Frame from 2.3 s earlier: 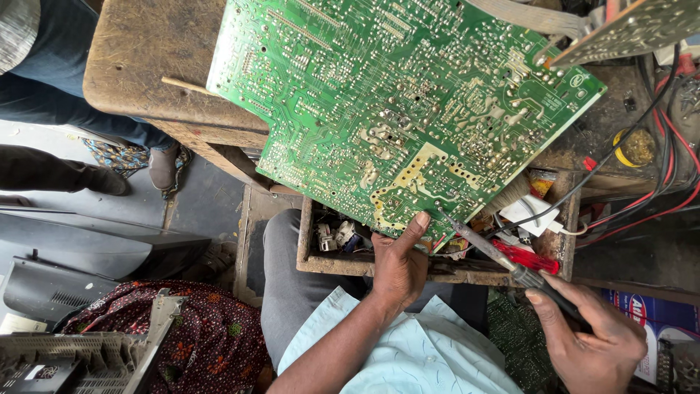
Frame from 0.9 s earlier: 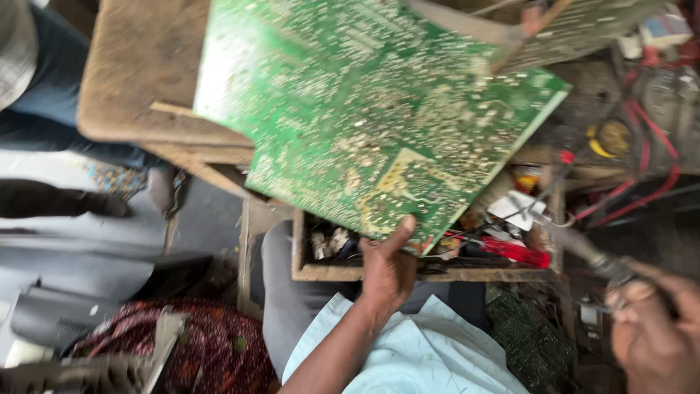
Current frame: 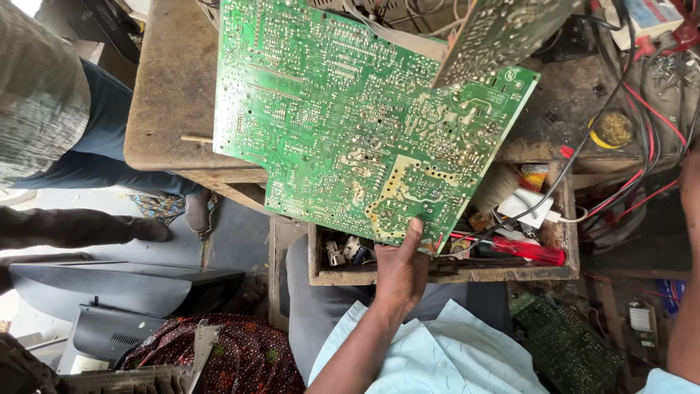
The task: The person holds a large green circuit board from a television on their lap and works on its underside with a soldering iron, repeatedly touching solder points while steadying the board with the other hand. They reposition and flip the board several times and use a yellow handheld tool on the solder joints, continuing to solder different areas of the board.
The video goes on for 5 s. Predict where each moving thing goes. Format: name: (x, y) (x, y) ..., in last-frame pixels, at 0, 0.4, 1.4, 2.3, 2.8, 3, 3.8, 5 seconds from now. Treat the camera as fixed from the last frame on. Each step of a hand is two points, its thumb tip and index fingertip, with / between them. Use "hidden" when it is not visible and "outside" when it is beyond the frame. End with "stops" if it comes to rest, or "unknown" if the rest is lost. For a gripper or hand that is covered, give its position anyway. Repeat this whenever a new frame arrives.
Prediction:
large green circuit board: (359, 126) (357, 127) (363, 136) (365, 135) (362, 135) (362, 135) (362, 139) (375, 151)
black cylindrical capacitor: hidden hidden hidden (451, 251) (463, 263) (493, 226) (567, 111) (567, 111)
left hand: (415, 224)/(406, 202) (419, 221)/(412, 203) (442, 220)/(444, 211) (450, 262)/(451, 280) (471, 283)/(460, 295) (462, 280)/(465, 279) (380, 243)/(384, 231) (277, 107)/(213, 97)

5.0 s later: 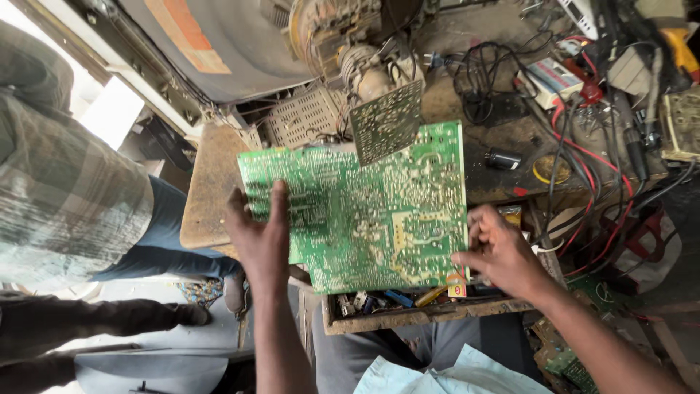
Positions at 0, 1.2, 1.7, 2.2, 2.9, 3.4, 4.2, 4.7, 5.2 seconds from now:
large green circuit board: (361, 210) (420, 287) (415, 305) (363, 290) (399, 219) (391, 218) (396, 223) stops
long red screwdriver: (489, 221) (489, 221) (489, 221) (489, 221) (489, 221) (481, 273) (553, 339) (486, 353) (482, 350)
left hand: (281, 188)/(240, 187) (344, 252)/(251, 224) (244, 237)/(243, 210) (237, 233)/(276, 204) (292, 253)/(330, 248) (317, 274)/(341, 261) (381, 287)/(343, 259) (384, 284)/(352, 257) (381, 283)/(353, 257)
right hand: (457, 259)/(468, 228) (519, 355)/(540, 337) outside outside (362, 336)/(369, 327) (502, 285)/(508, 271) (563, 381)/(560, 356) outside/(530, 370) outside/(519, 375)

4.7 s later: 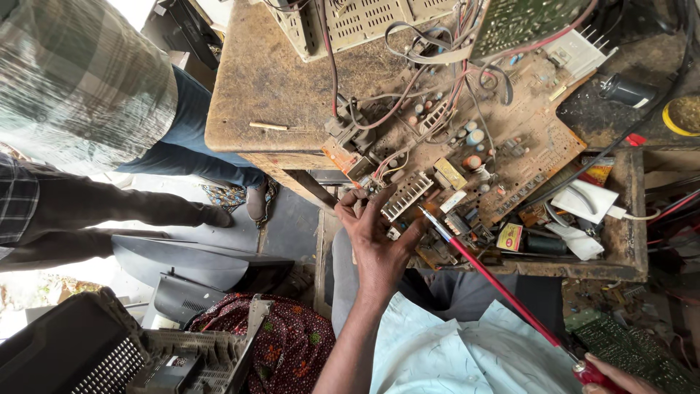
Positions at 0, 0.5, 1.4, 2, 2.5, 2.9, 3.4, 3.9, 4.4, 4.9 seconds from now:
long red screwdriver: (520, 309) (517, 307) (513, 308) (513, 309) (506, 304) (508, 302) (505, 310) (506, 313) stops
left hand: (426, 222)/(393, 186) (423, 220)/(394, 185) (424, 221)/(399, 194) (416, 219)/(398, 194) (408, 221)/(389, 188) (401, 219)/(385, 187) (396, 225)/(414, 185) (403, 228)/(418, 201) stops
right hand: (552, 375)/(553, 329) (560, 369)/(540, 331) (553, 372)/(542, 338) (559, 364)/(560, 332) (550, 359)/(550, 315) (545, 373)/(545, 312) (539, 366)/(546, 316) (561, 373)/(567, 340) (569, 383)/(572, 341) (565, 379)/(573, 339)

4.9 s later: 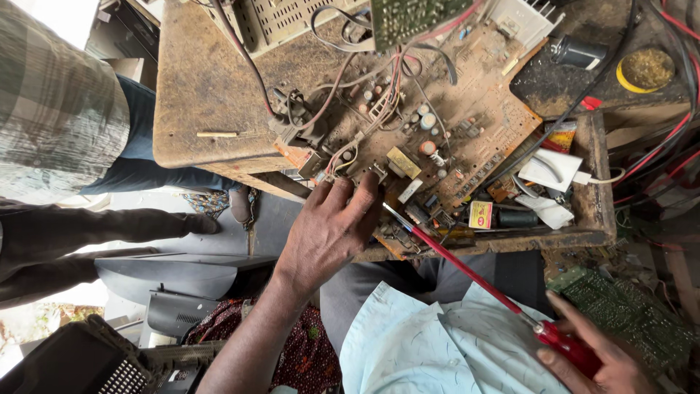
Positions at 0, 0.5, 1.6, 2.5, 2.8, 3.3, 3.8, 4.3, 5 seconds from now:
large green circuit board: (410, 138) (410, 137) (408, 139) (411, 137) (411, 137) (411, 137) (406, 142) (372, 208) (441, 217)
long red screwdriver: (490, 290) (495, 290) (494, 293) (523, 201) (529, 208) stops
left hand: (364, 218)/(376, 194) (364, 218)/(376, 195) (362, 222)/(378, 194) (506, 245)/(511, 219) (514, 231)/(507, 188) (282, 186)/(259, 171) (262, 167)/(286, 168) (202, 298)/(252, 270) (236, 191)/(274, 146)
right hand: (547, 345)/(552, 305) (555, 347)/(560, 307) (557, 356)/(557, 318) (541, 245)/(543, 212) (539, 233)/(532, 221) (545, 112)/(546, 86) (348, 227)/(335, 181) (386, 343)/(372, 310) (610, 346)/(630, 294)

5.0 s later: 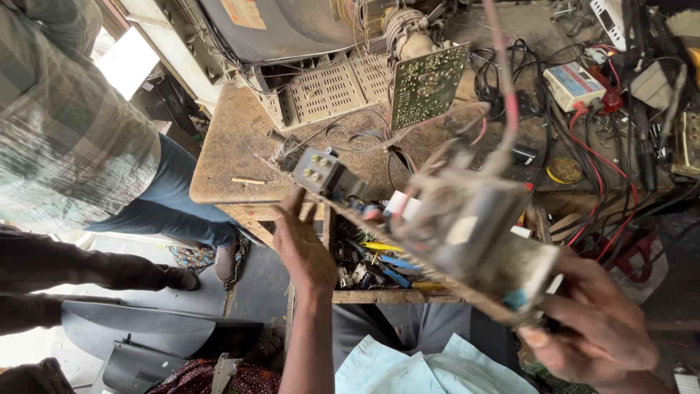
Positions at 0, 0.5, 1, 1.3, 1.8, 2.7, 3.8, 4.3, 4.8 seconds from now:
large green circuit board: (421, 241) (432, 232) (383, 197) (379, 190) (378, 193) (380, 194) (373, 198) (368, 200) (365, 198)
left hand: (272, 212)/(300, 187) (270, 239)/(287, 215) (250, 206)/(255, 189) (329, 270)/(341, 266) (421, 238)/(430, 236) unknown
right hand: (533, 325)/(541, 288) (555, 259)/(541, 245) (495, 200)/(481, 198) (493, 191)/(481, 189) (492, 188)/(478, 184) (496, 180)/(482, 177) (494, 182)/(480, 182) (492, 183)/(483, 184) (488, 185)/(478, 188)

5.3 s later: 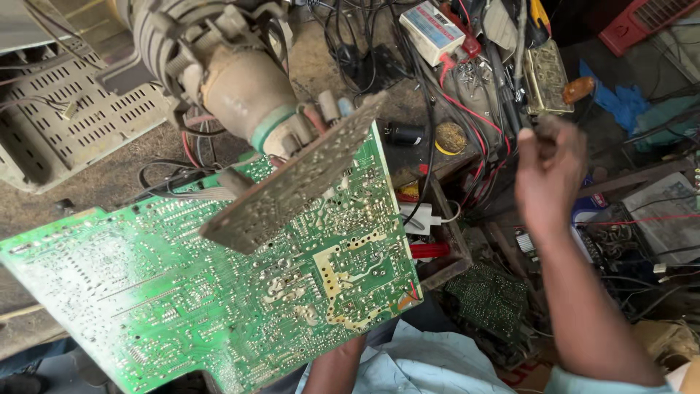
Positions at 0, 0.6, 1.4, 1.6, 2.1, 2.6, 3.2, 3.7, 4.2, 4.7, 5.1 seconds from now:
black-handled soldering iron: (509, 101) (562, 102) (510, 245) (509, 245) (507, 242) (507, 244) (508, 245) (519, 241) (557, 192) (524, 193) (521, 257)
right hand: (515, 119)/(532, 105) (530, 127)/(540, 121) (556, 257)/(548, 244) (552, 256)/(546, 241) (543, 255)/(540, 239) (541, 254)/(538, 241) (542, 255)/(538, 242) (558, 254)/(553, 250) (592, 227)/(591, 216) (552, 216)/(551, 206) (563, 265)/(555, 257)

